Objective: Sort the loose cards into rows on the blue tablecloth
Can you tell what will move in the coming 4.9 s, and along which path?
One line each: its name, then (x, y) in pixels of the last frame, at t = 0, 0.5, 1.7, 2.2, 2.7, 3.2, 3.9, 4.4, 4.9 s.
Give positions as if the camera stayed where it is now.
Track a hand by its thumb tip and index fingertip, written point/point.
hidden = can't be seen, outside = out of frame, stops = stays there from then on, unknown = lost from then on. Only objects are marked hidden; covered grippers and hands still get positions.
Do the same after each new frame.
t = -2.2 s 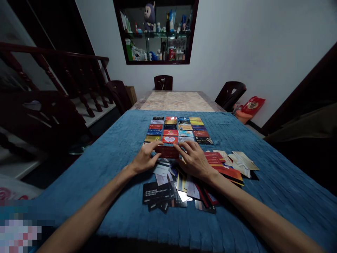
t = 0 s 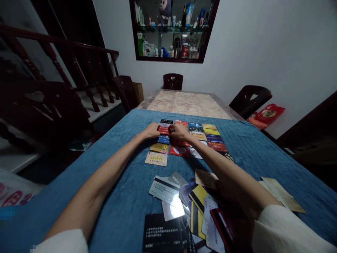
left hand: (158, 133)/(161, 131) (158, 134)/(160, 133) (156, 133)/(160, 131) (154, 136)/(157, 136) (162, 158)/(164, 159) (162, 171)/(167, 171) (165, 199)/(168, 186) (166, 204)/(168, 186) (165, 196)/(168, 187)
right hand: (170, 134)/(169, 131) (170, 134)/(170, 133) (172, 135)/(171, 133) (179, 140)/(176, 138) (179, 165)/(176, 163) (170, 200)/(170, 184) (170, 209)/(173, 188) (173, 207)/(173, 187) (175, 203)/(173, 190)

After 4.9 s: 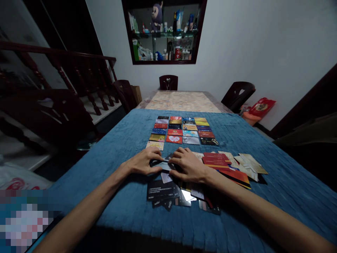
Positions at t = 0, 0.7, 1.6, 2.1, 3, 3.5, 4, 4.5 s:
silver card: (164, 164) (166, 159) (168, 153) (171, 151) (167, 156) (167, 154) (167, 153) (168, 151)
left hand: (162, 169)/(164, 164) (159, 155)/(163, 156) (159, 154)/(163, 154) (164, 157)/(166, 150) (161, 158)/(166, 154) (161, 155)/(165, 148) (160, 154)/(165, 146) (161, 158)/(168, 142)
right hand: (169, 173)/(169, 166) (175, 160)/(169, 157) (176, 156)/(175, 158) (176, 149)/(174, 149) (176, 157)/(170, 153) (173, 159)/(171, 148) (174, 157)/(171, 147) (176, 156)/(172, 145)

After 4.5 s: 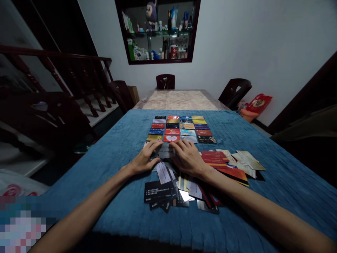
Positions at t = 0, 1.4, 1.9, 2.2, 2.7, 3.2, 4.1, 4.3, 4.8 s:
silver card: (165, 151) (163, 149) (161, 134) (159, 128) (158, 119) stops
left hand: (159, 158)/(165, 142) (158, 155)/(163, 142) (155, 140)/(160, 130) (154, 133)/(158, 125) (154, 123)/(157, 120) (154, 123)/(158, 121) stops
right hand: (173, 156)/(169, 145) (174, 156)/(169, 145) (169, 141)/(166, 132) (166, 134)/(163, 127) (164, 122)/(161, 119) stops

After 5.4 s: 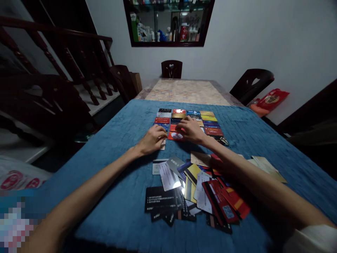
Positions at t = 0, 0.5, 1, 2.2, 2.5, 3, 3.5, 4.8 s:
gray card with round logo: (176, 167) (176, 167) (176, 171) (170, 169) (169, 169) (169, 169) (168, 168) (182, 151)
left hand: (165, 138)/(168, 140) (174, 164)/(180, 164) (170, 170)/(173, 168) (165, 174)/(167, 164) (163, 175)/(167, 163) (160, 170)/(166, 163) (159, 167)/(164, 160) (171, 150)/(173, 144)
right hand: (178, 130)/(176, 132) (181, 154)/(178, 155) (179, 168)/(178, 162) (175, 177)/(176, 163) (174, 177)/(175, 162) (174, 177)/(173, 159) (173, 173)/(172, 160) (185, 153)/(183, 145)

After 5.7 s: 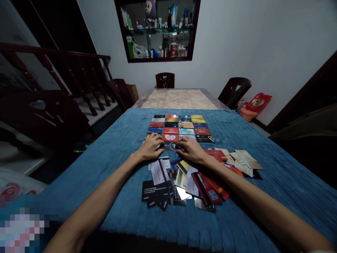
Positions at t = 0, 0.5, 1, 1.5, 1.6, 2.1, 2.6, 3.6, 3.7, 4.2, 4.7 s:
beige card: hidden hidden hidden (190, 154) (190, 154) (194, 156) (194, 158) (188, 150) (189, 149) (195, 148) (192, 153)
left hand: (163, 150)/(165, 146) (163, 149)/(166, 150) (163, 148)/(167, 148) (175, 153)/(179, 151) (180, 156)/(184, 153) (189, 160)/(189, 159) (187, 162)/(185, 163) (179, 149)/(184, 149) (180, 149)/(184, 150) (181, 152)/(187, 151) (188, 154)/(189, 156)
right hand: (176, 150)/(175, 147) (177, 150)/(175, 147) (182, 144)/(179, 142) (195, 150)/(193, 150) (196, 151)/(194, 151) (198, 155)/(198, 157) (201, 157)/(202, 159) (198, 153)/(195, 156) (199, 151)/(197, 153) (203, 147)/(199, 146) (197, 152)/(194, 153)

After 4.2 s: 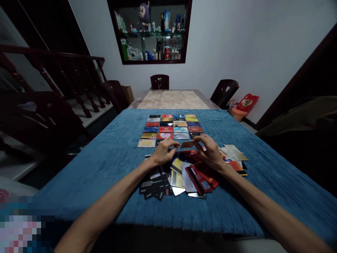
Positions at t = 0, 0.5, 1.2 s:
right hand: (195, 142)/(192, 142) (189, 147)/(187, 149) (194, 146)/(188, 143)

